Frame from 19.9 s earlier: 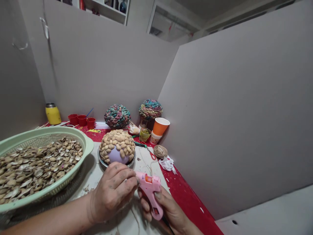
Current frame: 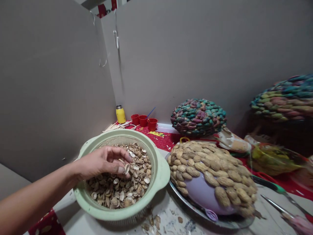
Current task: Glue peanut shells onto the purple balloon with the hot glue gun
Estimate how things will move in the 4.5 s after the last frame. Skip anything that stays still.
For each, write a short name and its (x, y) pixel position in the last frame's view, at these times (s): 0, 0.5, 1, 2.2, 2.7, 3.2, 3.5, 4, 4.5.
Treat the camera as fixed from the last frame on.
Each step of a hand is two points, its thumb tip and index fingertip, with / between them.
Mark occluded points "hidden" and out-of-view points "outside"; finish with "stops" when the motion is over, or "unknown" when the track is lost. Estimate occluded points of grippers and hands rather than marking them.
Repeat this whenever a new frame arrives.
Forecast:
peanut shell half: (127, 169) (131, 183) (210, 223) (207, 178) (205, 178) outside outside hidden hidden
left hand: (126, 172)/(131, 164) (127, 191)/(131, 174) (197, 222)/(210, 221) (201, 185)/(207, 179) (199, 186)/(206, 184) unknown

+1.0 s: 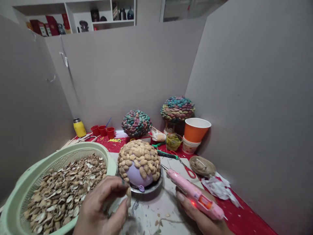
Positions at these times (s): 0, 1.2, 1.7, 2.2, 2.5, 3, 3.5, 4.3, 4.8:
pink hot glue gun: (195, 195) (195, 194) (197, 203) (199, 215) (201, 224) (194, 229) (192, 212) (191, 231) (193, 214)
peanut shell half: (129, 193) (134, 166) (133, 166) (160, 208) (170, 225) (172, 234) (166, 230) (145, 210) (143, 207)
left hand: (124, 196)/(127, 191) (132, 171)/(133, 166) (131, 173)/(133, 170) (163, 212)/(151, 201) (171, 229)/(164, 215) outside/(170, 229) outside/(164, 223) (144, 210)/(144, 202) (143, 210)/(140, 198)
right hand: (177, 196)/(180, 200) (179, 195)/(171, 177) unknown

